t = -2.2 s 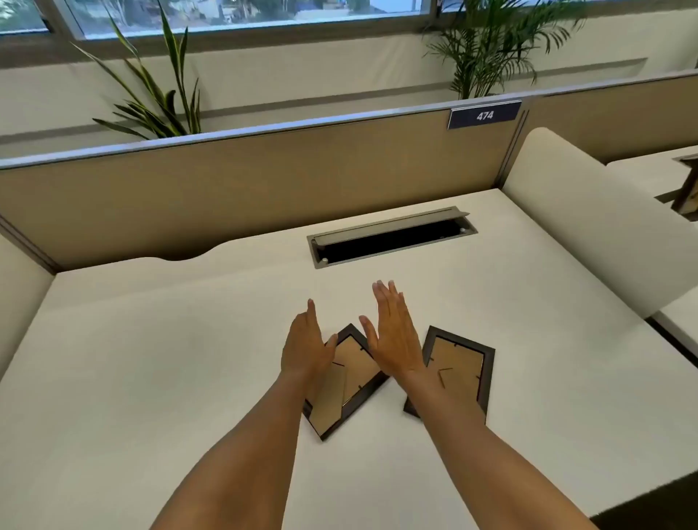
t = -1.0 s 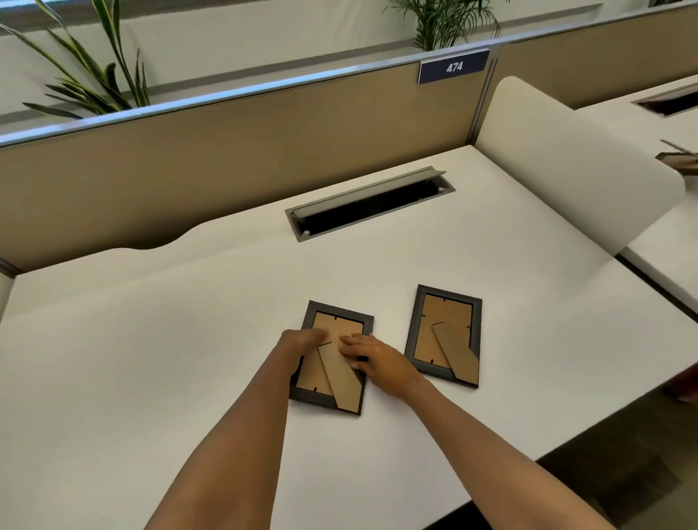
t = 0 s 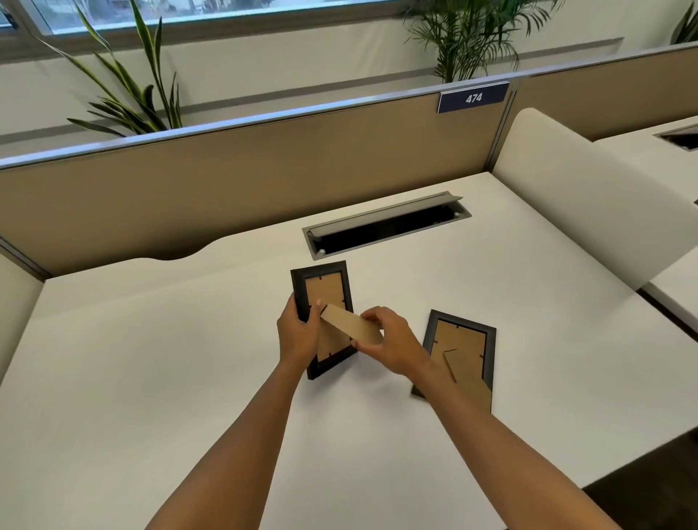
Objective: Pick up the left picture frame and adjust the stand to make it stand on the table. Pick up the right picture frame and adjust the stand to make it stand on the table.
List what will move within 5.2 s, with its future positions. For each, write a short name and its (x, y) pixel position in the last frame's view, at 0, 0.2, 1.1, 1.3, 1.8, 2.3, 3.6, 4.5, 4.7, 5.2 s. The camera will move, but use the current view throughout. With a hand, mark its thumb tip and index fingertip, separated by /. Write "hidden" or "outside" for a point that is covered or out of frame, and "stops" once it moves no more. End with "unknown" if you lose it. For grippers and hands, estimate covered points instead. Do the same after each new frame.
black picture frame with birthday cupcake print: (326, 317) (330, 310) (341, 290) (342, 297) (338, 305) stops
dark brown picture frame with colorful candy print: (456, 360) (456, 360) (456, 360) (456, 360) (456, 360) (456, 360) (447, 355) (447, 306) (453, 304) (454, 316)
left hand: (319, 298)/(313, 292) (324, 294)/(320, 285) (344, 296)/(326, 284) (324, 304)/(303, 295) (320, 313)/(313, 308) (330, 331)/(290, 325) (443, 370)/(428, 362) (451, 331)/(448, 318) (456, 336)/(450, 315) (436, 325)/(414, 303)
right hand: (352, 344)/(362, 316) (360, 334)/(366, 307) (367, 336)/(365, 320) (377, 334)/(370, 317) (373, 329)/(366, 314) (394, 331)/(402, 306) (453, 366)/(462, 347) (467, 321)/(474, 307) (457, 318)/(459, 314) (484, 320)/(482, 311)

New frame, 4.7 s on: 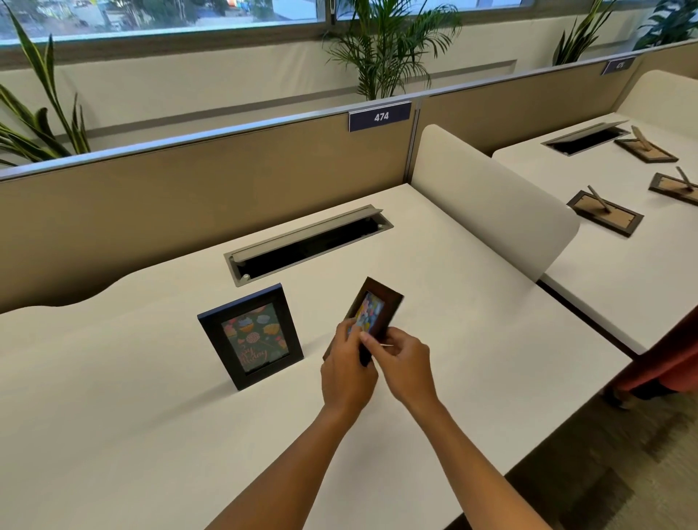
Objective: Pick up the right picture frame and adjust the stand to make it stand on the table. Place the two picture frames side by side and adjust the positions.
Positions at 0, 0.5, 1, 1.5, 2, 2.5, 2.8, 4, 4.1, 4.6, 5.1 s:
black picture frame with birthday cupcake print: (254, 338) (254, 338) (254, 338) (254, 338) (254, 338) (254, 338) (254, 338) (237, 332) (223, 325) (149, 316) (113, 316)
dark brown picture frame with colorful candy print: (365, 319) (370, 331) (358, 322) (344, 309) (336, 303) stops
left hand: (373, 350)/(365, 330) (353, 342)/(331, 322) (328, 331)/(329, 321) (319, 326)/(316, 320) (310, 324)/(306, 312) (308, 332)/(301, 319) (280, 355)/(271, 351) (211, 353)/(198, 347) (200, 346)/(185, 341) (121, 337)/(108, 334) (90, 337)/(75, 335)
right hand: (366, 335)/(370, 329) (396, 331)/(394, 322) (388, 322)/(378, 307) (373, 302)/(369, 287) (364, 291)/(361, 279) (379, 293)/(387, 283) (333, 324)/(338, 312) (268, 349)/(277, 331) (259, 341)/(265, 326) (194, 323)/(195, 317) (170, 319)/(167, 312)

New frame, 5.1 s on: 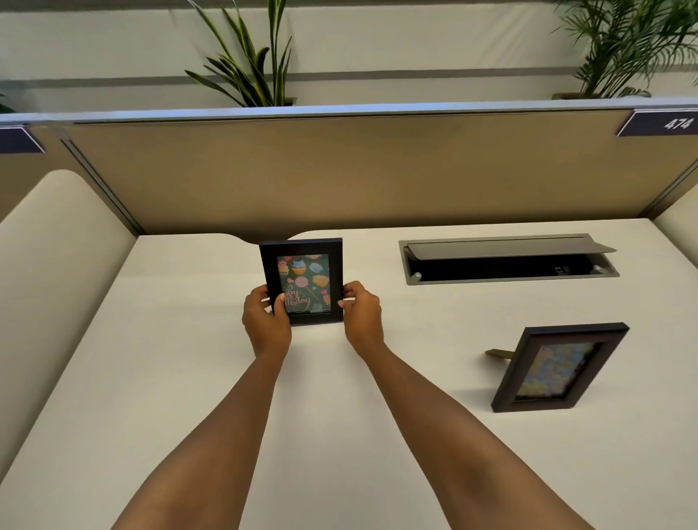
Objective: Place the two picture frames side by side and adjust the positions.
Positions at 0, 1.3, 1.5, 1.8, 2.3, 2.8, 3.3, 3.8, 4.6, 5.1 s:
black picture frame with birthday cupcake print: (304, 282) (290, 282) stops
dark brown picture frame with colorful candy print: (556, 368) (556, 368) (556, 368) (556, 368) (553, 366) (513, 348) (433, 316) (390, 286) (379, 280) (370, 278)
left hand: (281, 296)/(269, 288) (367, 351)/(348, 335) (413, 358)/(399, 339) (479, 391)/(468, 371) (528, 396)/(508, 374) (494, 384)/(477, 361) (403, 332)/(389, 316) (375, 304)/(357, 285) (375, 317)/(343, 290) (338, 325)/(311, 304)
right hand: (347, 302)/(345, 292) (423, 304)/(429, 283) (556, 307)/(571, 291) (629, 364)/(645, 350) (593, 378)/(591, 368) (544, 366)/(549, 353) (457, 333)/(466, 324) (422, 308)/(424, 301) (402, 304)/(411, 290) (396, 300)/(403, 286)

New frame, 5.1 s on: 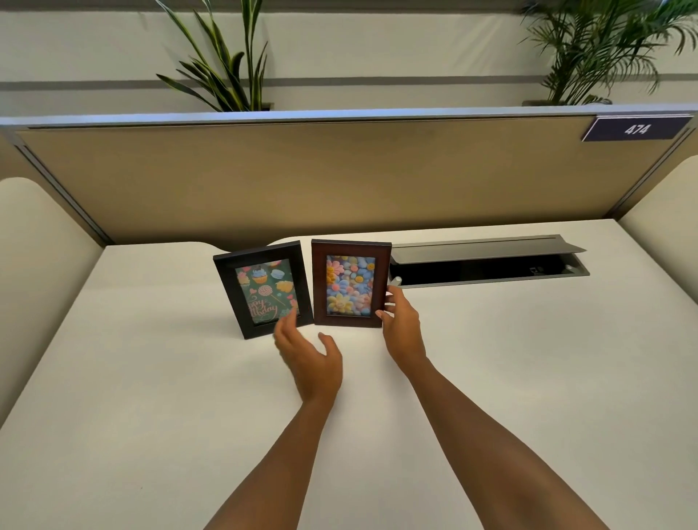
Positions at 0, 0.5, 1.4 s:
left hand: (318, 334)/(290, 313) (257, 318)/(229, 307) (243, 319)/(228, 304)

